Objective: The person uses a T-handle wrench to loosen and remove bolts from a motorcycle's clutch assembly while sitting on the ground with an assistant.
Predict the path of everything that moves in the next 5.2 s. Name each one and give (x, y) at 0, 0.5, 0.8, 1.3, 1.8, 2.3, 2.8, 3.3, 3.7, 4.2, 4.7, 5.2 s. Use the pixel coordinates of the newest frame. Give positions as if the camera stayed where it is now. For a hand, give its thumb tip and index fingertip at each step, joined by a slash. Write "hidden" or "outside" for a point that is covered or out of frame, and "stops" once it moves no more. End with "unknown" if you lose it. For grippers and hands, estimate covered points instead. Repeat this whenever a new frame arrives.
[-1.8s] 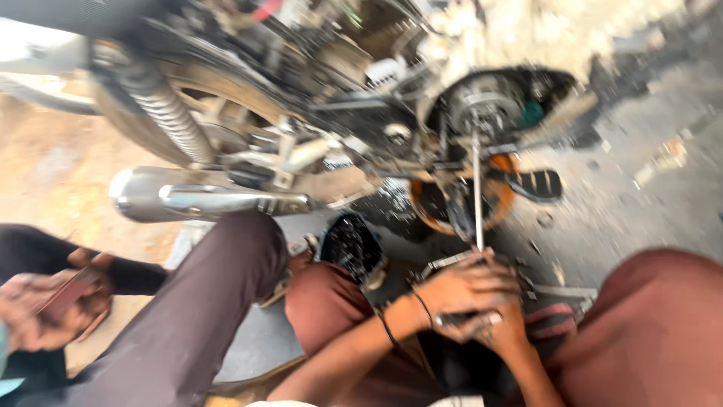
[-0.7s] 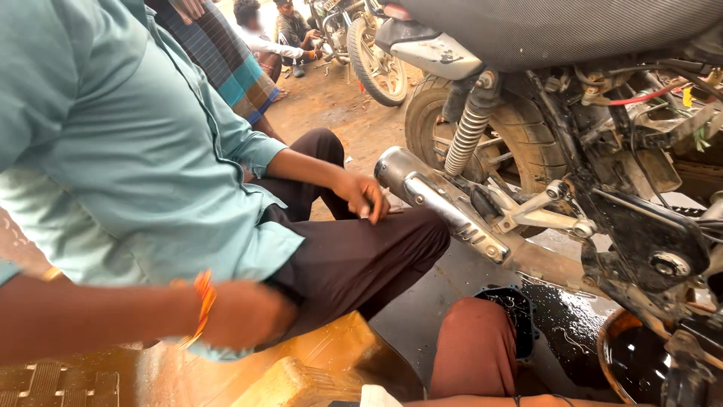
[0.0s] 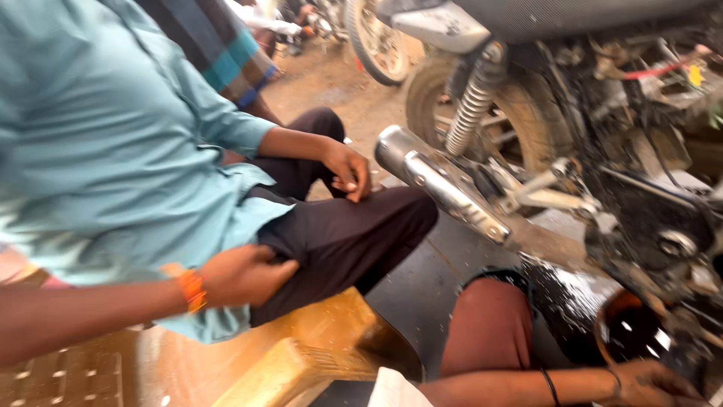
left hand: (653, 390)/(669, 385) outside outside outside outside outside outside outside outside outside outside outside
right hand: (534, 257)/(555, 229) outside outside outside outside outside outside outside outside outside outside outside

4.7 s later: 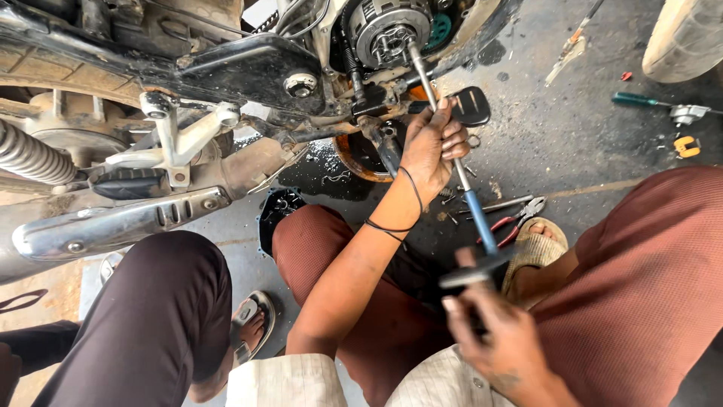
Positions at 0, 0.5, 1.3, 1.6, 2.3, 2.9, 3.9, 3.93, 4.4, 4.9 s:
T-handle wrench with blue grip: (459, 167) (455, 162) (456, 161) (457, 158) (457, 156) (464, 150) (466, 161) (464, 158) (464, 154) (461, 166)
left hand: (443, 102)/(454, 105) (439, 93)/(450, 101) (432, 81)/(441, 87) (438, 78)/(448, 81) (464, 132)/(475, 151) (468, 127)/(479, 143) (458, 111)/(468, 122) (459, 110)/(467, 121) (457, 106)/(465, 117) (453, 104)/(460, 114)
right hand: (461, 302)/(478, 257) (499, 282)/(510, 257) (486, 291)/(513, 243) (511, 274)/(534, 250) (549, 281)/(593, 259) (526, 296)/(533, 261) (471, 315)/(484, 288) (495, 299)/(521, 264) (512, 279)/(534, 245) (478, 309)/(477, 283)

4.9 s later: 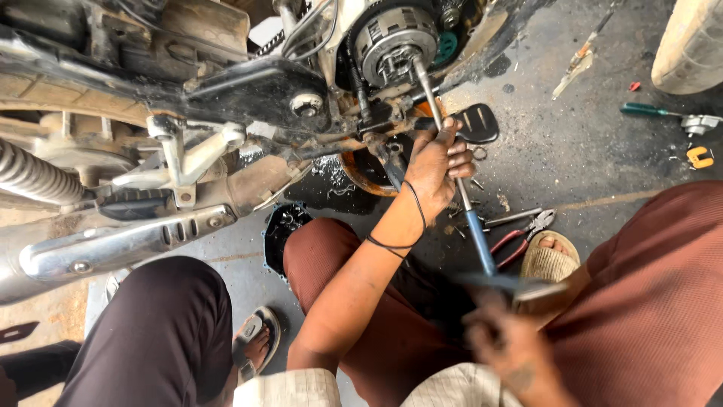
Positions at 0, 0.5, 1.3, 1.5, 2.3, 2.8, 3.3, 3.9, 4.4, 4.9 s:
T-handle wrench with blue grip: (461, 181) (455, 175) (458, 173) (470, 169) (467, 168) (469, 165) (479, 166) (478, 163) (477, 167) (465, 166)
left hand: (451, 119)/(458, 129) (447, 115)/(455, 125) (448, 108)/(462, 112) (456, 96)/(452, 121) (462, 133)/(468, 134) (488, 160)/(503, 173) (489, 160)/(498, 157) (487, 160)/(494, 153) (483, 160)/(488, 148) (522, 327)/(539, 211)
right hand: (480, 323)/(478, 297) (474, 297)/(508, 265) (517, 291)/(566, 277) (499, 279)/(517, 264) (483, 285)/(487, 272) (529, 280)/(546, 264) (482, 324)/(487, 303) (495, 269)/(572, 242) (508, 265)/(504, 236) (482, 256)/(488, 222)

